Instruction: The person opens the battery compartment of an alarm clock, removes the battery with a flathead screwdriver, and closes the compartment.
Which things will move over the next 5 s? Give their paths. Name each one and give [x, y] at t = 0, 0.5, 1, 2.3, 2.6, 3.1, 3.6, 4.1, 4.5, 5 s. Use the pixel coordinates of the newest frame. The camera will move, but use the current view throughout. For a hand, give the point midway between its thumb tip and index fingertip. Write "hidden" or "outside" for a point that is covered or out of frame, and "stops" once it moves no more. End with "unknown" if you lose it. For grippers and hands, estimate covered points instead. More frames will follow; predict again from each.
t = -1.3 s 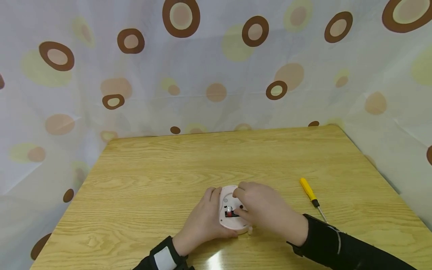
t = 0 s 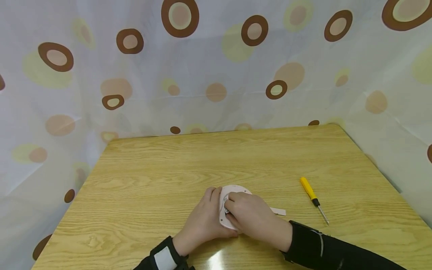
red AA battery: [229, 211] [229, 211] [232, 206] [273, 183] [278, 183] [287, 183] stops
right hand: [234, 210] [234, 210] [235, 205] [276, 186] [283, 186] [292, 186] [290, 182] [292, 182] stops

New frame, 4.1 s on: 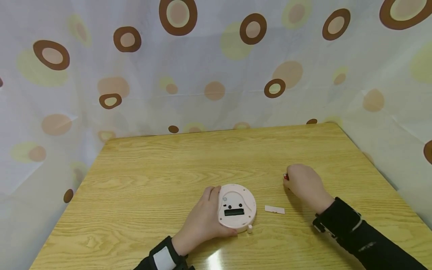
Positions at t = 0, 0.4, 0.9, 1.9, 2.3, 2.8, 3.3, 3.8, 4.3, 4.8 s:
pale pink battery cover: [275, 209] [275, 209] [275, 209] [275, 209] [275, 209] [275, 209] [270, 209] [269, 208] [266, 207] [253, 199]
right hand: [291, 180] [291, 182] [293, 181] [292, 181] [285, 187] [276, 207] [275, 210] [275, 209] [273, 207] [266, 198]

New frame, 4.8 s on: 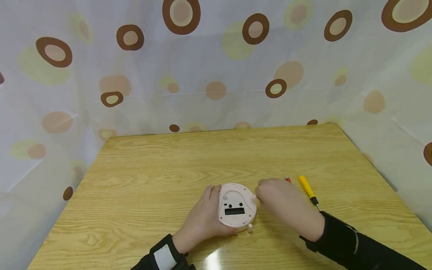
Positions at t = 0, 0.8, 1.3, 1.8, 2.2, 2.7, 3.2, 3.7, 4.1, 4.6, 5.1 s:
pale pink battery cover: [255, 198] [232, 204] [230, 212] [230, 212] [230, 213] [230, 212] [230, 212] [229, 212] [229, 211] [229, 211] [232, 211]
right hand: [267, 197] [244, 206] [239, 210] [239, 210] [239, 210] [240, 211] [241, 212] [241, 212] [241, 213] [241, 214] [241, 205]

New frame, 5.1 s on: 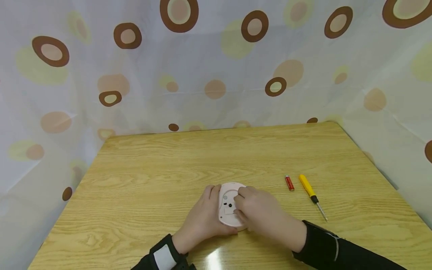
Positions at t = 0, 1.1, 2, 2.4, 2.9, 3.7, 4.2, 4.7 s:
left hand: [233, 205] [233, 204] [229, 206] [228, 200] [237, 197] [245, 198] [237, 198] [246, 205]
right hand: [241, 204] [250, 202] [249, 202] [247, 202] [247, 204] [240, 201] [244, 202] [244, 201]

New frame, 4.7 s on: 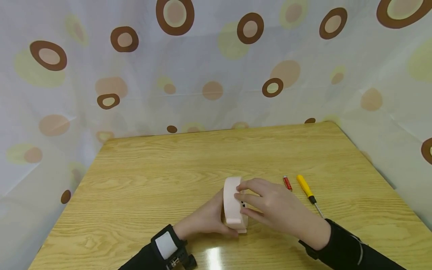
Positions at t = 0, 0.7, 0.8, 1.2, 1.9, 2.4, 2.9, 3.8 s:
left hand: [244, 205] [244, 205] [242, 205] [235, 201] [230, 196] stops
right hand: [242, 202] [243, 205] [244, 205] [248, 200] [250, 197] [250, 199] [253, 205] [253, 208]

